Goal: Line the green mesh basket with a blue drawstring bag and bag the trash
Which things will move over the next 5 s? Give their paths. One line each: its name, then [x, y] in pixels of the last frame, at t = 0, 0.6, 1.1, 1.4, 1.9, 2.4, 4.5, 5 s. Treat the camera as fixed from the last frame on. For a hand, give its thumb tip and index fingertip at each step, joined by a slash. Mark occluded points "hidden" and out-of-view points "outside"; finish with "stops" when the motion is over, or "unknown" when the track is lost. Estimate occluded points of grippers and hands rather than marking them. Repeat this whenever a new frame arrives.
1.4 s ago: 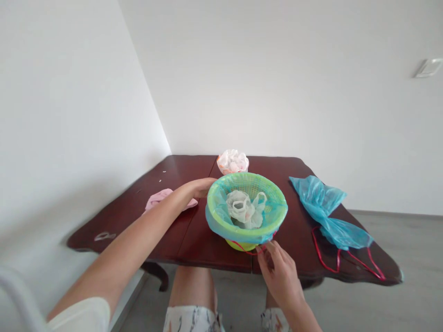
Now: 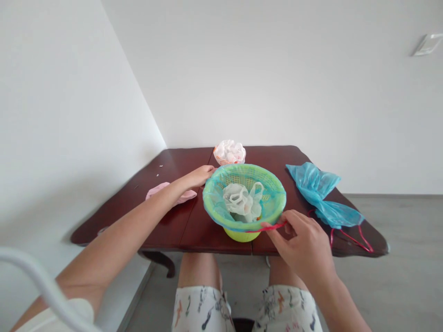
blue drawstring bag: [244, 199] [243, 203] [244, 201] [245, 201] [247, 197] [248, 199] [247, 190] [249, 186]
right hand: [265, 224]/[282, 230] [257, 237]/[247, 235] [251, 234]/[245, 235] [251, 239]/[247, 242] [249, 232]/[248, 234] [273, 229]/[273, 234] [265, 172]/[266, 169] [263, 165]/[264, 162]

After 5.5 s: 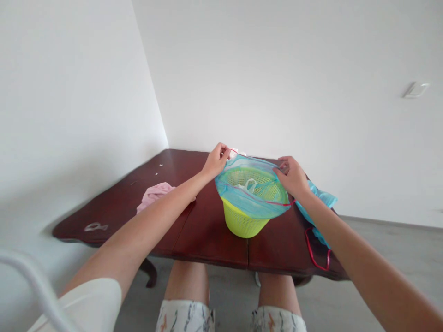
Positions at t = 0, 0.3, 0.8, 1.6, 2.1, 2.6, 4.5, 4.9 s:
blue drawstring bag: [252, 189] [251, 191] [258, 181] [266, 188] [259, 205] [260, 226] [262, 200] [263, 198]
left hand: [229, 151]/[228, 153] [224, 152]/[219, 159] [197, 122]/[204, 144] [241, 146]/[243, 129] [276, 151]/[290, 149] [296, 198]/[275, 207] [248, 198]/[256, 193] [267, 202]/[252, 201]
right hand: [275, 171]/[277, 163] [291, 198]/[297, 205] [346, 176]/[342, 193] [307, 173]/[298, 170] [275, 176]/[278, 195] [276, 189]/[271, 179] [306, 181]/[298, 189] [303, 206]/[287, 196]

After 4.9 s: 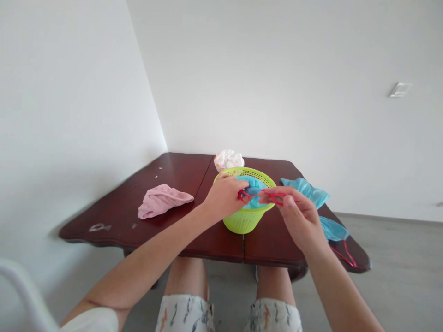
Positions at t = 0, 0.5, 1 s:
left hand: [257, 196]/[244, 196] [246, 184]/[239, 195] [240, 187]/[246, 176]

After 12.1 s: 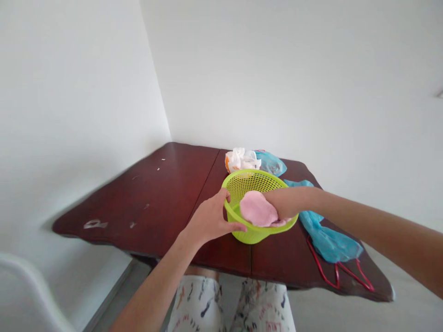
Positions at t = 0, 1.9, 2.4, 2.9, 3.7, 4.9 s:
blue drawstring bag: [323, 231] [323, 231] [323, 231] [323, 231] [325, 251] outside
pink cloth: [259, 209] [267, 197] [170, 248] [180, 201] [183, 210] [183, 210]
left hand: [247, 231]/[231, 203] [231, 226]/[221, 183] unknown
right hand: [276, 224]/[268, 216] [286, 202]/[273, 187] [191, 292]/[159, 282] [339, 263]/[333, 247] [323, 231]/[322, 234] [368, 328]/[373, 331]

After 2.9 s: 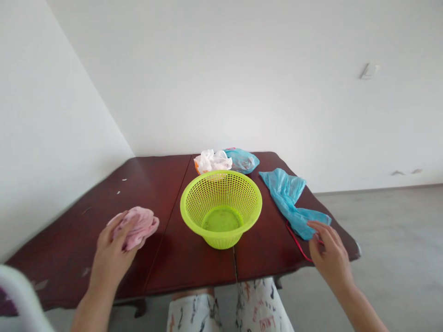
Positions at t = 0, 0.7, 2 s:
blue drawstring bag: [292, 203] [293, 237] outside
pink cloth: [136, 227] [135, 239] [135, 239]
left hand: [142, 230]/[142, 217] [223, 276]/[215, 250] outside/[195, 324]
right hand: [312, 239]/[304, 227] [288, 217]/[290, 219] [337, 298]/[342, 299]

